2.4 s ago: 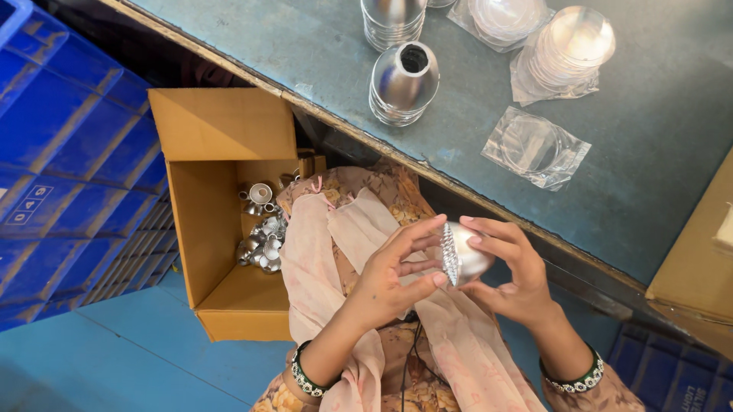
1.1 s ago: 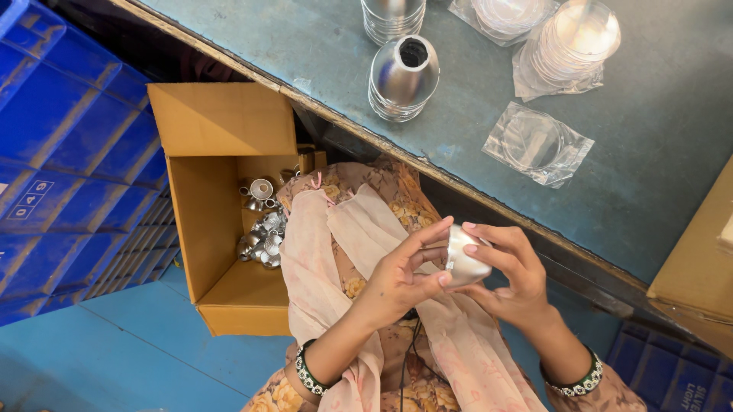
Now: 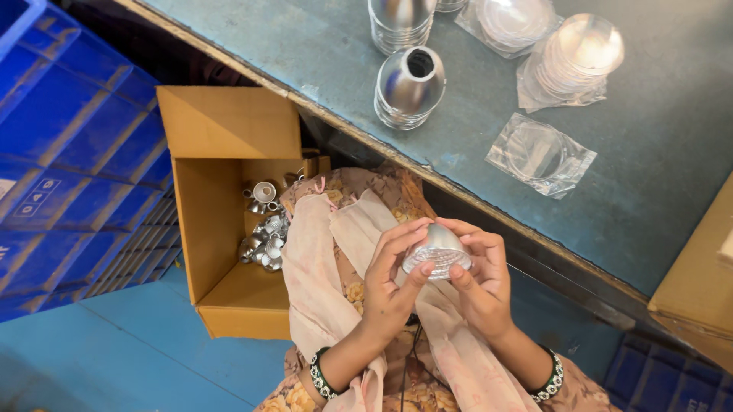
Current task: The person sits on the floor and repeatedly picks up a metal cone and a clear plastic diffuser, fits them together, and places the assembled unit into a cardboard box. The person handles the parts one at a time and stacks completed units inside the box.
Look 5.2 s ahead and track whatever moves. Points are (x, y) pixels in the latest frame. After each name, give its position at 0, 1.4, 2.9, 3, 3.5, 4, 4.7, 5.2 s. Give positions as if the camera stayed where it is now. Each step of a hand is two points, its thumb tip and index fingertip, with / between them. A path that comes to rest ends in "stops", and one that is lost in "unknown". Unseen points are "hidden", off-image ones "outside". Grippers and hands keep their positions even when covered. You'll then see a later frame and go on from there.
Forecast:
silver reflector cone with clear cover: (436, 253) (441, 269) (289, 293) (292, 289) hidden hidden hidden hidden
silver reflector cone: (411, 79) (411, 79) (411, 79) (411, 79) (411, 79) (554, 60) (634, 177) (615, 173)
left hand: (435, 267)/(428, 233) (432, 262)/(437, 240) (288, 290)/(268, 293) (285, 286)/(267, 287) (283, 252)/(276, 245) (302, 219)/(292, 206) (534, 171)/(539, 129) (540, 139)/(535, 75)
right hand: (456, 269)/(466, 238) (457, 267)/(466, 240) (493, 218)/(499, 206) (495, 218)/(500, 200) (388, 117)/(420, 59) (577, 72)/(580, 64) (677, 197)/(650, 176) (635, 173)/(616, 160)

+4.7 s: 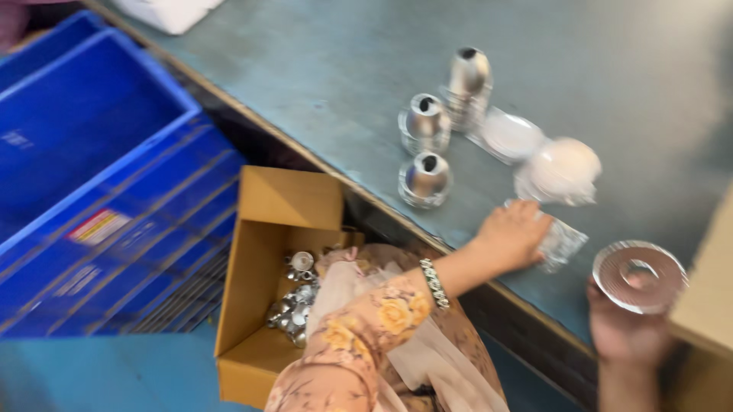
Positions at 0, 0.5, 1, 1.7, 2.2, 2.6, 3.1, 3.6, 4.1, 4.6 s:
silver reflector cone: (639, 277) (625, 274) (609, 271) (608, 273) (609, 276) (610, 277) (561, 271) (510, 291) (497, 303) (480, 294)
clear plastic diffuser disc: hidden hidden (523, 215) (527, 221) (525, 224) (532, 213) (514, 265) (489, 287) (478, 301) (479, 298)
left hand: (541, 258)/(543, 223) (540, 230)/(534, 181) (509, 197)/(525, 185) (525, 244)/(544, 205) (520, 246)/(532, 203) (531, 236)/(543, 190) (512, 299)/(526, 240) (480, 323)/(492, 263) (474, 333)/(488, 273) (476, 326)/(503, 295)
right hand: (680, 299)/(653, 277) (644, 275)/(625, 261) (662, 281)/(618, 271) (660, 286)/(616, 276) (661, 288)/(618, 278) (663, 289)/(618, 280) (568, 295)/(588, 256) (501, 325)/(523, 289) (495, 338)/(510, 305) (470, 307)/(492, 268)

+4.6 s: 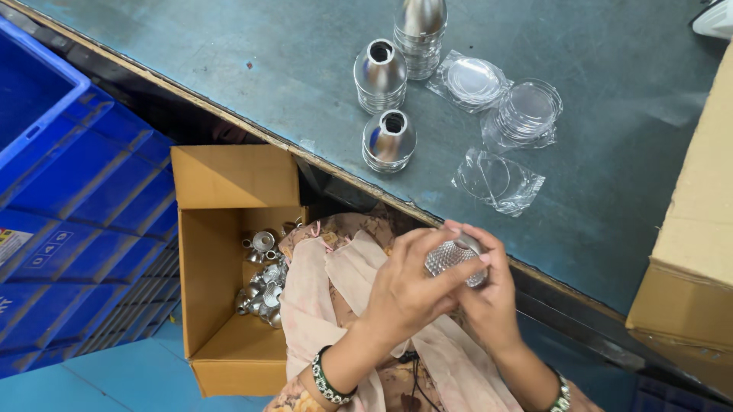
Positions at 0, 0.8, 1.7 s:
silver reflector cone: (456, 259) (470, 266) (440, 257)
clear plastic diffuser disc: (455, 262) (472, 279) (443, 269)
left hand: (455, 291)/(480, 259) (458, 293)/(455, 244) (435, 271)/(434, 244)
right hand: (447, 272)/(465, 229) (472, 284)/(473, 270) (477, 260)/(474, 250)

